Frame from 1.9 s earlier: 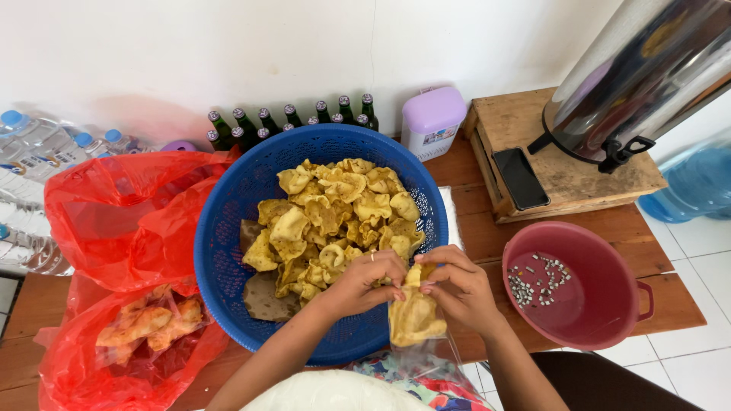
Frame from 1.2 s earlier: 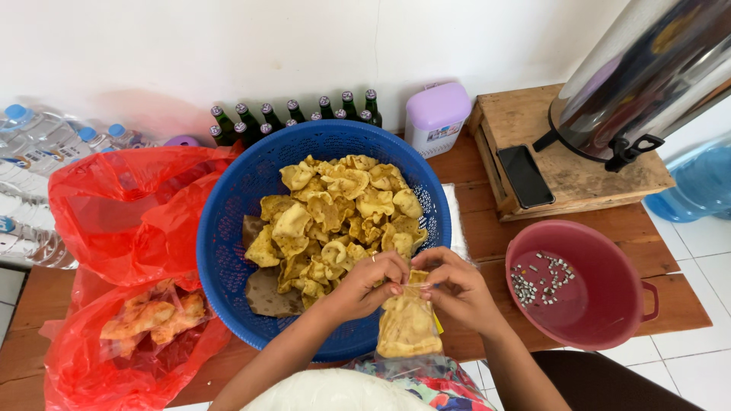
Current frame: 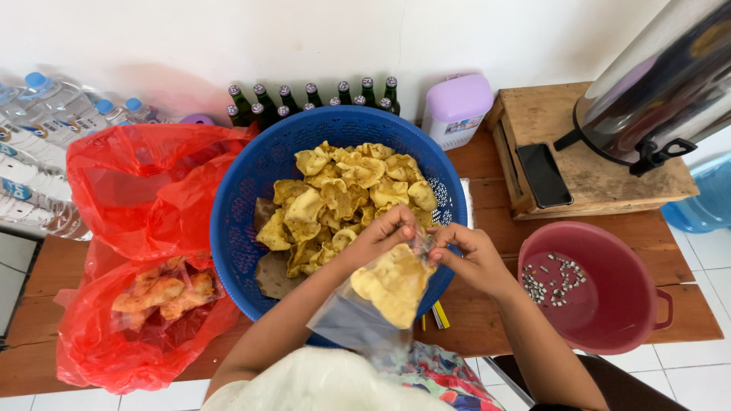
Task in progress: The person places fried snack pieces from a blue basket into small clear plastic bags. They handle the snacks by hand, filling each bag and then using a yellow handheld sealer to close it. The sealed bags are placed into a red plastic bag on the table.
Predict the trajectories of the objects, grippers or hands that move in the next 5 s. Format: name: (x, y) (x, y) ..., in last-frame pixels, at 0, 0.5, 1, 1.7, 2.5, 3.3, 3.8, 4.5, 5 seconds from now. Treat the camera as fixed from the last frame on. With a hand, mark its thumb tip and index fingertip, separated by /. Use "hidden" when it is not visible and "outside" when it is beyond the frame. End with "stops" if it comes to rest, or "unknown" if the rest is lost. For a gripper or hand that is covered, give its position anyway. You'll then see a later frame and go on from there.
small clear plastic bag: (377, 297) (411, 272) (384, 266) (378, 278) (390, 259) (380, 250) (391, 255) (370, 249) (365, 231)
yellow fried snack piece: (393, 283) (415, 262) (389, 261) (379, 277) (387, 263) (374, 259) (383, 262) (361, 261) (357, 244)
left hand: (413, 230)/(411, 232) (414, 218)/(411, 215) (410, 214)/(405, 215) (407, 213)/(403, 213) (390, 242)/(420, 239) (382, 238)/(411, 221) (410, 214)/(418, 222) (375, 251)/(390, 226) (362, 252)/(376, 208)
right hand: (434, 254)/(439, 253) (430, 238)/(429, 232) (414, 245)/(415, 240) (415, 257)/(415, 251) (431, 238)/(425, 229) (412, 250)/(400, 223) (420, 253)/(411, 241) (404, 252)/(394, 242) (397, 227)/(392, 227)

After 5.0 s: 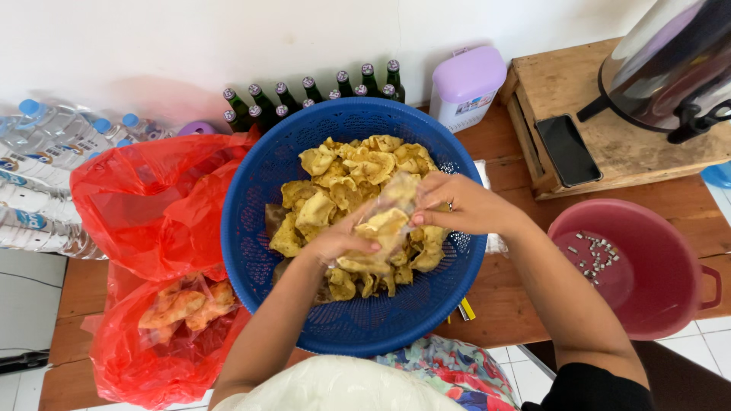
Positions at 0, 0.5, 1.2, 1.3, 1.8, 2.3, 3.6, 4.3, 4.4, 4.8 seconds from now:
small clear plastic bag: (380, 228) (355, 214) (316, 183) (318, 182) (318, 180) (319, 178) (332, 200) (368, 248) (368, 252) (374, 260)
yellow fried snack piece: (372, 243) (348, 225) (315, 210) (316, 209) (316, 206) (317, 205) (327, 223) (354, 267) (354, 272) (358, 279)
yellow fried snack piece: hidden hidden hidden hidden hidden hidden (402, 207) (392, 229) (392, 237) (386, 251)
left hand: (378, 250)/(390, 200) (349, 246)/(360, 200) (288, 194)/(317, 176) (289, 195)/(318, 176) (292, 192)/(319, 176) (294, 191)/(320, 176) (308, 205)/(345, 188) (363, 244)/(382, 225) (366, 247)/(385, 227) (372, 250)/(392, 230)
right hand: (414, 225)/(408, 224) (397, 209)/(393, 202) (388, 270)/(380, 269) (384, 266)/(374, 264) (373, 272)/(366, 273) (384, 282)/(372, 275) (418, 201)/(412, 185) (405, 216)/(400, 216) (401, 224)/(396, 224) (409, 249)/(386, 243)

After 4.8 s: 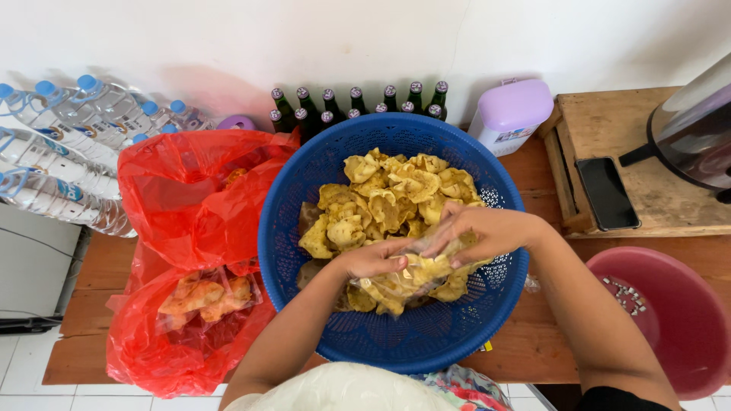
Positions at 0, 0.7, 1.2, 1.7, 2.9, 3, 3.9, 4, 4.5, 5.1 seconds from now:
small clear plastic bag: (411, 274) (417, 277) (403, 275) (393, 266) (345, 207) (347, 201) (325, 179) (324, 177) (324, 178) (320, 189)
yellow fried snack piece: (429, 267) (433, 279) (420, 271) (400, 264) (339, 211) (345, 206) (326, 196) (324, 196) (324, 196) (324, 204)
left hand: (409, 263)/(426, 245) (411, 275)/(431, 255) (406, 264)/(426, 244) (385, 253)/(412, 235) (316, 207)/(303, 190) (334, 211)/(286, 181) (349, 216)/(317, 179) (349, 216)/(316, 178) (345, 212)/(323, 184) (329, 226)/(323, 186)
right hand: (454, 269)/(430, 259) (459, 266)/(447, 273) (435, 257)/(431, 251) (429, 269)/(415, 249) (375, 201)/(374, 199) (375, 196)/(373, 195) (400, 247)/(401, 239) (398, 242)/(399, 234) (389, 226)/(386, 212) (410, 191)/(416, 182)

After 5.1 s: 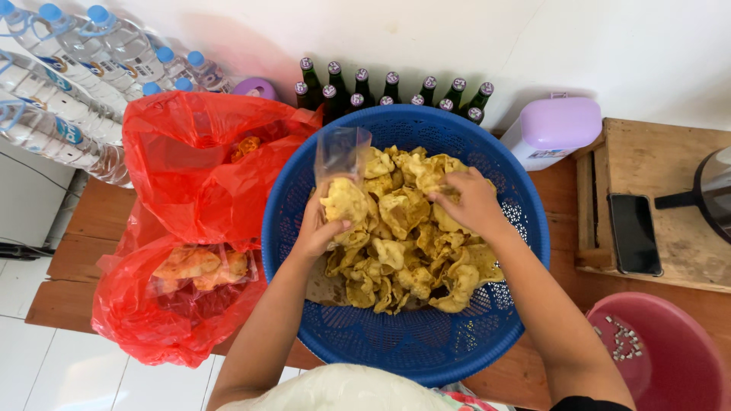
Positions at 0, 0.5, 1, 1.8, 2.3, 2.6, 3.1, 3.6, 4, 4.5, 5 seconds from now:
small clear plastic bag: (343, 183) (374, 208) (387, 210) (388, 209) (385, 209) (384, 209) (386, 208) (379, 204) (404, 224) (431, 229) (439, 243)
yellow fried snack piece: (344, 200) (375, 221) (386, 225) (387, 220) (384, 221) (385, 220) (384, 218) (379, 215) (402, 236) hidden hidden
yellow fried snack piece: (440, 183) (421, 210) (426, 218) (429, 212) (426, 217) (422, 215) (423, 210) (416, 209) hidden hidden hidden
yellow fried snack piece: hidden hidden hidden hidden hidden hidden hidden hidden (436, 229) (508, 212) (511, 245)
left hand: (346, 225)/(346, 180) (354, 242)/(383, 205) (369, 243)/(398, 206) (377, 235)/(399, 216) (371, 236)/(399, 212) (371, 236)/(400, 214) (377, 231)/(396, 217) (368, 227)/(395, 208) (394, 258)/(410, 218) (416, 256)/(398, 202) (411, 245)/(392, 230)
right hand: (434, 199)/(443, 190) (431, 198)/(421, 194) (429, 220)/(420, 202) (427, 217)/(424, 198) (443, 209)/(434, 194) (432, 218)/(424, 212) (419, 228)/(431, 224) (432, 224)/(441, 222) (432, 225)/(433, 219) (536, 213)/(528, 202) (531, 235)/(524, 226)

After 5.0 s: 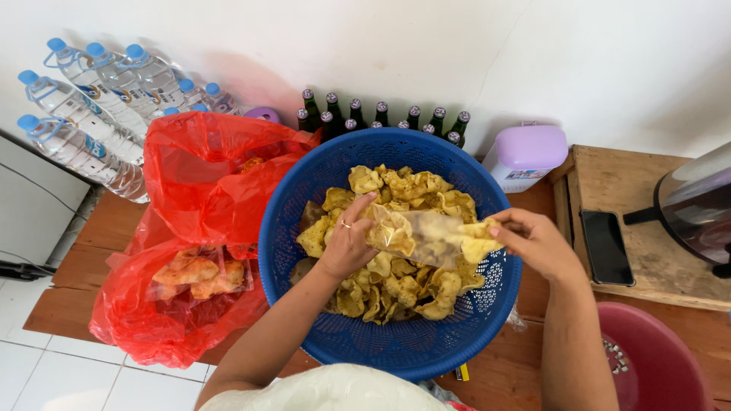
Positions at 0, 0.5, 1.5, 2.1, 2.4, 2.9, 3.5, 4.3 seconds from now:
small clear plastic bag: (413, 236) (415, 229) (359, 179) (362, 182) (391, 205) (396, 228) (365, 211) (340, 179)
yellow fried snack piece: (477, 240) (442, 231) (355, 184) (359, 184) (382, 210) (390, 230) hidden hidden
small yellow fried snack piece: hidden hidden hidden (420, 231) (453, 170) (437, 205) hidden hidden
left hand: (390, 241)/(371, 223) (379, 243)/(376, 214) (353, 207)/(337, 182) (354, 208)/(345, 185) (373, 231)/(369, 205) (380, 250)/(386, 219) (366, 241)/(366, 196) (346, 209)/(332, 172)
right hand: (493, 229)/(488, 223) (457, 228)/(454, 217) (444, 266)/(439, 253) (425, 226)/(425, 217) (463, 172)/(469, 167) (417, 213)/(425, 202) (373, 196)/(367, 192) (401, 272)/(398, 271)

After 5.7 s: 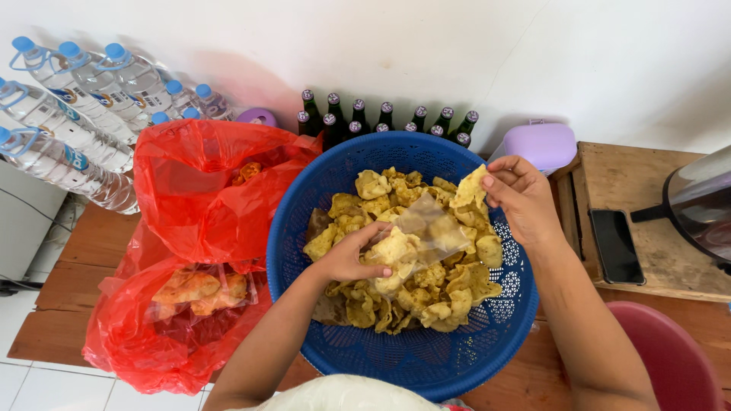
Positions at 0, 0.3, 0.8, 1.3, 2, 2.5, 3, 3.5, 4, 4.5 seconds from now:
small clear plastic bag: (411, 242) (411, 239) (411, 261) (414, 267) (458, 280) (442, 282) (434, 286) stops
yellow fried snack piece: (471, 190) (452, 220) (429, 262) (425, 258) (472, 263) (445, 271) (439, 270) stops
left hand: (391, 274)/(394, 227) (389, 272)/(394, 227) (396, 283)/(408, 241) (399, 257)/(430, 274) (454, 246)/(459, 247) (428, 243)/(436, 241) (415, 241)/(424, 233) (422, 247)/(420, 232) (428, 250)/(422, 250) (420, 247)/(423, 242)
right hand: (485, 181)/(488, 172) (459, 207)/(462, 198) (434, 256)/(428, 249) (462, 263)/(458, 256) (499, 245)/(501, 237) (470, 244)/(462, 239) (462, 246)/(454, 238) (458, 255)/(453, 246) (456, 259)/(452, 253) (465, 254)/(459, 250)

